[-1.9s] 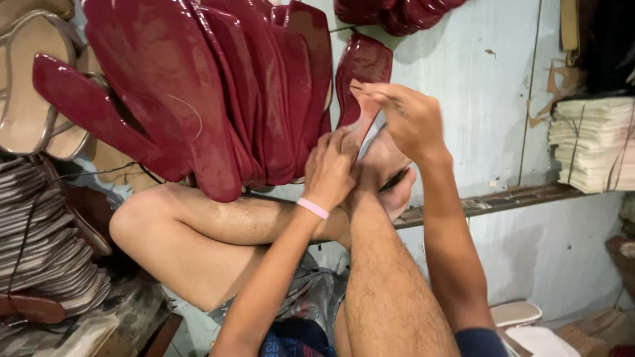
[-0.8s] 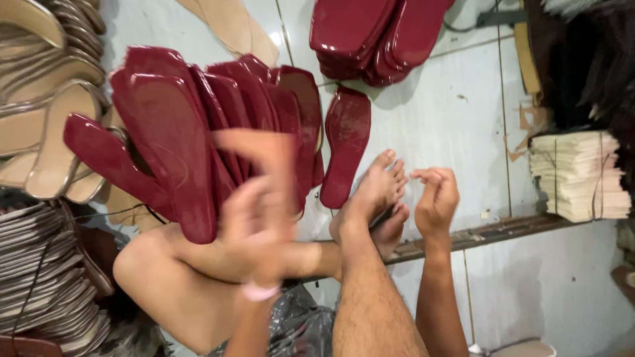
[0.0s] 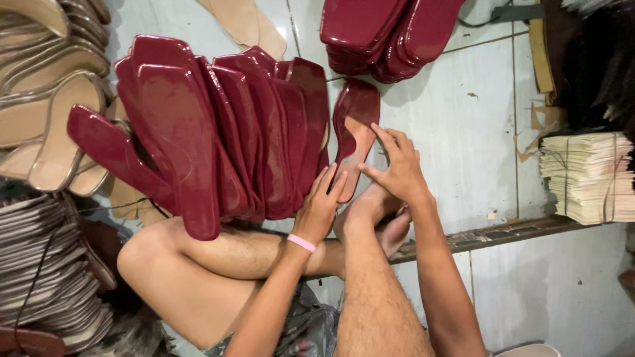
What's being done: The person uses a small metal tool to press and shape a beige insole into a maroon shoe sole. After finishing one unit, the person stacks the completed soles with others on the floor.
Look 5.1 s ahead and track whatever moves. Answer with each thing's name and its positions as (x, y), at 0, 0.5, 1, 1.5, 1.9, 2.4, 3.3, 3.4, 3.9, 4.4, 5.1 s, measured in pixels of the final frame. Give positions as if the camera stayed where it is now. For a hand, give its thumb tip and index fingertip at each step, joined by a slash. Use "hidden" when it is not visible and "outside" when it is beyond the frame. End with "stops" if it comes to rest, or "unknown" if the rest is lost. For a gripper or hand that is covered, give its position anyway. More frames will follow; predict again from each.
beige insole template: (357, 154) (359, 149) (360, 148) (359, 146) (359, 145) (357, 150) (181, 147) (178, 151) (301, 157) (355, 149) (356, 149)
thin metal tool: hidden hidden hidden hidden (359, 154) (360, 130) (394, 164) (396, 161) (412, 158) hidden hidden
maroon shoe sole: (352, 134) (354, 128) (355, 128) (352, 127) (350, 128) (349, 129) (164, 130) (160, 133) (162, 138) stops
left hand: (334, 201)/(346, 169) (339, 197)/(354, 168) (339, 193)/(355, 172) (342, 194)/(352, 172) (339, 196)/(351, 171) (354, 186)/(348, 171) (192, 189)/(189, 168) (197, 190)/(188, 172) (308, 203)/(286, 184) (344, 196)/(343, 157) (334, 192)/(348, 162)
right hand: (361, 168)/(375, 125) (362, 166)/(374, 124) (361, 167)/(379, 125) (375, 146)/(369, 144) (360, 158)/(355, 153) (369, 133)/(362, 124) (414, 164)/(407, 161) (416, 163)/(409, 160) (430, 158)/(421, 159) (366, 162)/(376, 125) (366, 166)/(374, 126)

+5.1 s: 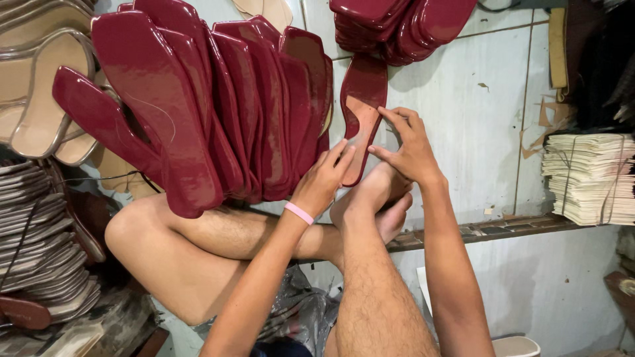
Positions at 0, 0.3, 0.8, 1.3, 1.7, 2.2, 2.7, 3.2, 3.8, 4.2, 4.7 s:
beige insole template: (361, 134) (362, 136) (362, 135) (362, 135) (363, 134) (363, 126) (362, 127) (354, 123) (356, 133) (252, 140) (158, 110)
thin metal tool: hidden hidden hidden hidden hidden (364, 136) (370, 130) (384, 126) hidden hidden hidden
maroon shoe sole: (360, 114) (361, 113) (360, 114) (359, 113) (360, 112) (359, 108) (358, 107) (352, 107) (365, 127) (294, 114) (200, 68)
left hand: (336, 177)/(352, 147) (340, 185)/(354, 151) (343, 187)/(356, 154) (345, 181)/(362, 172) (347, 180)/(361, 171) (347, 180)/(359, 168) (350, 178)/(359, 169) (356, 165)/(353, 148) (333, 165)/(336, 146) (259, 189)/(246, 178) (181, 132)/(172, 123)
right hand: (370, 152)/(381, 110) (371, 153)/(381, 111) (371, 154)/(382, 114) (371, 149)/(382, 112) (376, 144)/(387, 111) (370, 137)/(363, 132) (375, 135)/(367, 127) (401, 135)/(394, 128) (401, 167)/(399, 164) (405, 162)/(402, 160) (430, 166)/(429, 163)

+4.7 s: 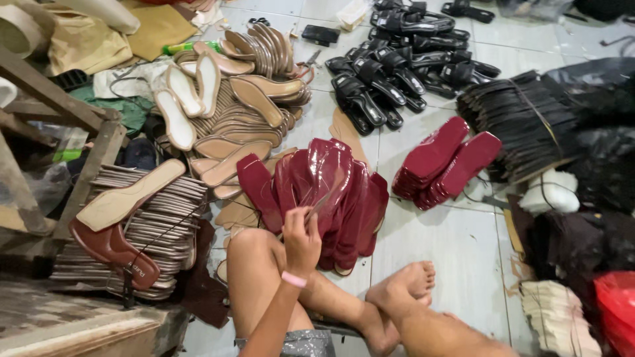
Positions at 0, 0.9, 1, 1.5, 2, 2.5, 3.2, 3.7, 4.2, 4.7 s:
beige insole template: (325, 198) (431, 232) (463, 222) (547, 226) (515, 279) hidden hidden (546, 355) stops
maroon shoe sole: (327, 190) (340, 189) stops
stack of maroon soles: (461, 169) (461, 169) (461, 169) (461, 169) (471, 158) (481, 169) (504, 219) (547, 236) (536, 229) (533, 227)
left hand: (314, 215)/(311, 210) (400, 244)/(403, 236) (429, 239)/(429, 235) (516, 252)/(510, 241) (450, 204)/(422, 194) (460, 212)/(443, 195) (468, 260)/(460, 236) (515, 225)/(490, 207) (518, 235)/(491, 212) (522, 232)/(483, 215)
right hand: (451, 294)/(449, 292) (538, 310)/(533, 306) (528, 297)/(526, 291) (537, 237)/(526, 239) (506, 283)/(501, 284) (468, 258)/(466, 258) (485, 291)/(490, 290) (554, 288)/(571, 288) (534, 252)/(547, 252) (534, 248)/(538, 239)

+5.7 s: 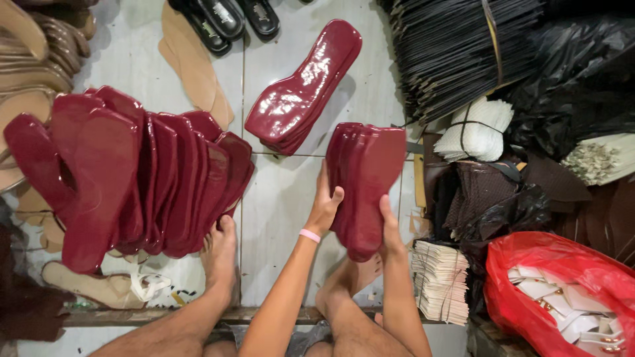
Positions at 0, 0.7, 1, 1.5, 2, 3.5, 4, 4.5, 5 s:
stack of maroon soles: (367, 186) (399, 188) (409, 174) (408, 186) (406, 176) stops
maroon shoe sole: hidden hidden hidden (374, 175) (313, 190) (312, 178) (312, 178) (312, 178) hidden
maroon shoe sole: hidden hidden hidden hidden hidden (337, 181) (465, 202) (345, 177) (318, 185)
maroon shoe sole: hidden hidden hidden hidden hidden (410, 176) (454, 168) (453, 200) (432, 210)
left hand: (342, 189)/(326, 159) (389, 200)/(362, 172) (405, 221)/(373, 178) (386, 217)/(348, 177) (331, 222)/(291, 198) (346, 219)/(316, 183) (447, 251)/(418, 191) (348, 214)/(318, 181) (323, 214)/(290, 184)
right hand: (384, 199)/(374, 184) (411, 207)/(384, 194) (415, 204)/(404, 189) (419, 208)/(414, 192) (364, 231)/(412, 206) (370, 212)/(417, 199) (441, 252)/(446, 224) (423, 240)/(457, 228) (399, 243)/(443, 236)

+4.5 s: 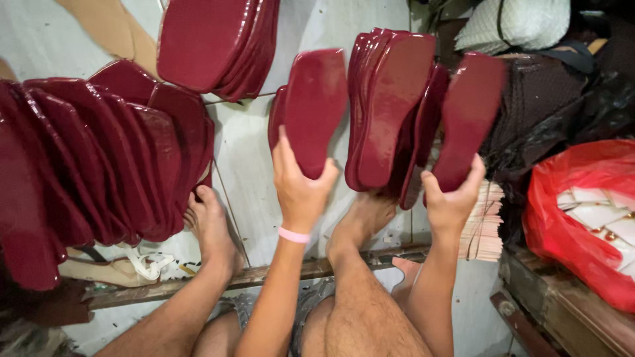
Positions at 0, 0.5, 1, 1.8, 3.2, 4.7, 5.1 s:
thin metal tool: hidden hidden (415, 148) hidden hidden (431, 164) (439, 169)
maroon shoe sole: (315, 114) (292, 127) (294, 130) hidden hidden hidden hidden
maroon shoe sole: (466, 119) (440, 135) (436, 120) hidden hidden hidden hidden
maroon shoe sole: (395, 109) (395, 109) (395, 109) (303, 100) (295, 124) stops
maroon shoe sole: hidden hidden hidden hidden hidden (426, 114) (451, 115)
left hand: (328, 159)/(283, 125) (308, 160)/(258, 132) (337, 151)/(300, 126) (324, 140)/(280, 121) (349, 152)/(309, 127) (395, 162)/(370, 121) (389, 142)/(351, 107)
right hand: (430, 173)/(473, 153) (402, 179)/(455, 164) (381, 165)/(398, 139) (378, 169)/(407, 140) (410, 159)/(466, 141) (423, 168)/(436, 154) (456, 161)/(474, 144)

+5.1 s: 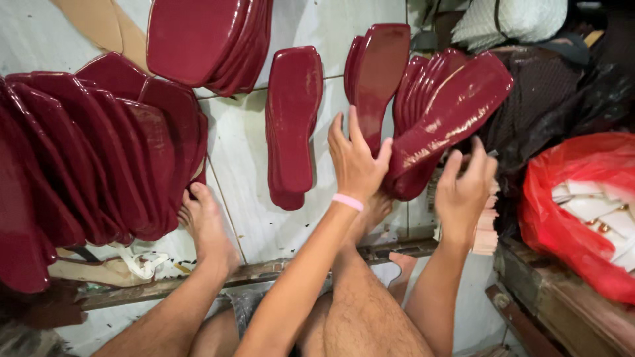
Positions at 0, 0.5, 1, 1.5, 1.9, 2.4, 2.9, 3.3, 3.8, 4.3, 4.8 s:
thin metal tool: (441, 166) (452, 172) (428, 167) (409, 163) hidden hidden hidden hidden hidden hidden hidden
stack of maroon soles: (422, 114) (422, 114) (422, 114) (422, 114) (422, 114) (422, 114) (392, 109) (421, 117) (419, 92) (394, 104) (414, 100)
stack of maroon soles: (208, 40) (208, 40) (208, 40) (208, 40) (208, 40) (208, 40) outside outside stops
maroon shoe sole: (377, 84) (384, 87) (305, 102) (313, 111) (301, 115) (278, 126) stops
maroon shoe sole: hidden hidden (376, 101) (360, 109) (404, 84) (427, 105) hidden hidden hidden hidden hidden
left hand: (391, 139)/(354, 103) (390, 129)/(350, 91) (326, 154)/(269, 120) (323, 155)/(270, 127) (319, 158)/(260, 130) (205, 88)/(204, 86) outside (394, 120)/(366, 97) (412, 128)/(381, 92) (364, 129)/(366, 101) (430, 109)/(443, 27)
right hand: (458, 158)/(477, 142) (441, 157)/(464, 138) (375, 153)/(397, 131) (342, 153)/(389, 99) (373, 132)/(441, 96) (402, 123)/(446, 99) (360, 97)/(408, 60) (409, 153)/(449, 150) (406, 132)/(408, 110) (383, 121)/(427, 93) (361, 118)/(410, 88)

